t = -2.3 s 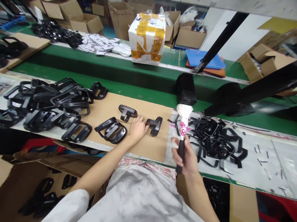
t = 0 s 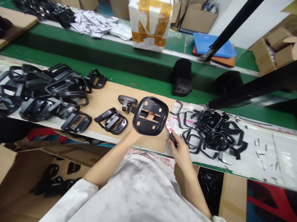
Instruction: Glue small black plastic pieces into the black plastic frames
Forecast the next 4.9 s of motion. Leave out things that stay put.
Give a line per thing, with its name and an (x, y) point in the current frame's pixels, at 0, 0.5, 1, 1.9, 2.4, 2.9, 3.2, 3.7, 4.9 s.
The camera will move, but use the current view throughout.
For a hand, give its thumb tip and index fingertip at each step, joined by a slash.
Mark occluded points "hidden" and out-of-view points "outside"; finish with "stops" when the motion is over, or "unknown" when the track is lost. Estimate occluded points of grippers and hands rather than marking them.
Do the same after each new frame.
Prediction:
hammer with white-wrapped head: (170, 131) (170, 133) (172, 131) (187, 129) (177, 125) (172, 136) (168, 138) (170, 136) (166, 138)
black plastic frame with handle: hidden hidden (147, 115) (167, 125) (162, 126) (160, 115) stops
right hand: (170, 139)/(170, 129) (170, 139)/(170, 129) (169, 138)/(171, 129) (167, 137)/(173, 148) (163, 128)/(166, 133) (169, 144)/(169, 133) (166, 142)/(166, 132) (168, 141)/(168, 131) (168, 140)/(172, 132)

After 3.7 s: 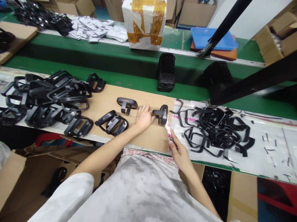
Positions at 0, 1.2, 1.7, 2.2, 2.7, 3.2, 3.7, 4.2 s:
hammer with white-wrapped head: (170, 136) (166, 140) (173, 131) (173, 130) stops
black plastic frame with handle: (161, 115) (161, 115) (152, 113) (147, 131) (151, 133) (152, 134) (158, 145) (156, 160)
left hand: (153, 114)/(151, 115) (153, 115)/(152, 114) (153, 112)/(153, 109) (152, 112)/(149, 121) (159, 115)/(152, 120) (158, 117)/(151, 122) (169, 130)/(159, 127) (161, 154)/(161, 153)
right hand: (170, 141)/(169, 131) (169, 140)/(173, 131) (172, 137)/(171, 126) (172, 139)/(170, 130) (180, 177)/(178, 176) (183, 175)/(182, 175) (172, 167)/(171, 171) (152, 143)/(147, 140)

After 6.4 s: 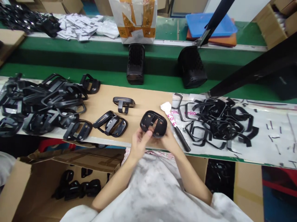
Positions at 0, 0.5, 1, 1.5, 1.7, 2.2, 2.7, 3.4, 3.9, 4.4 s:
hammer with white-wrapped head: (175, 126) (175, 125) (170, 131) (171, 132) (183, 129) (184, 129) (181, 128) (176, 128) (175, 131) (168, 123)
black plastic frame with handle: (154, 124) (151, 118) (153, 121) (153, 120) (154, 120) (153, 120) (153, 120) (151, 120) (149, 128) (155, 124)
left hand: (150, 130)/(152, 131) (148, 119)/(148, 122) (156, 124)/(149, 132) (157, 123)/(151, 131) (158, 122)/(153, 130) (157, 123)/(152, 130) (156, 123)/(150, 131) (151, 121)/(148, 129) (131, 139)/(135, 144) (134, 116)/(142, 134)
right hand: (157, 128)/(152, 126) (176, 132)/(174, 121) (175, 138)/(171, 128) (175, 138)/(171, 126) (183, 136)/(182, 122) (182, 136)/(181, 123) (179, 136)/(178, 123) (176, 133)/(174, 123) (175, 134)/(169, 127) (167, 129)/(161, 126)

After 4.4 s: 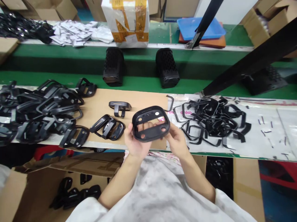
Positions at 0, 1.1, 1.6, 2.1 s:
black plastic frame with handle: (151, 125) (160, 126) (159, 129) (157, 129)
left hand: (130, 119)/(139, 135) (144, 129)/(152, 130) (151, 136)/(154, 135) (142, 130)/(143, 126)
right hand: (162, 129)/(157, 127) (177, 122)/(170, 126) (178, 124)/(170, 132) (165, 127)/(160, 125)

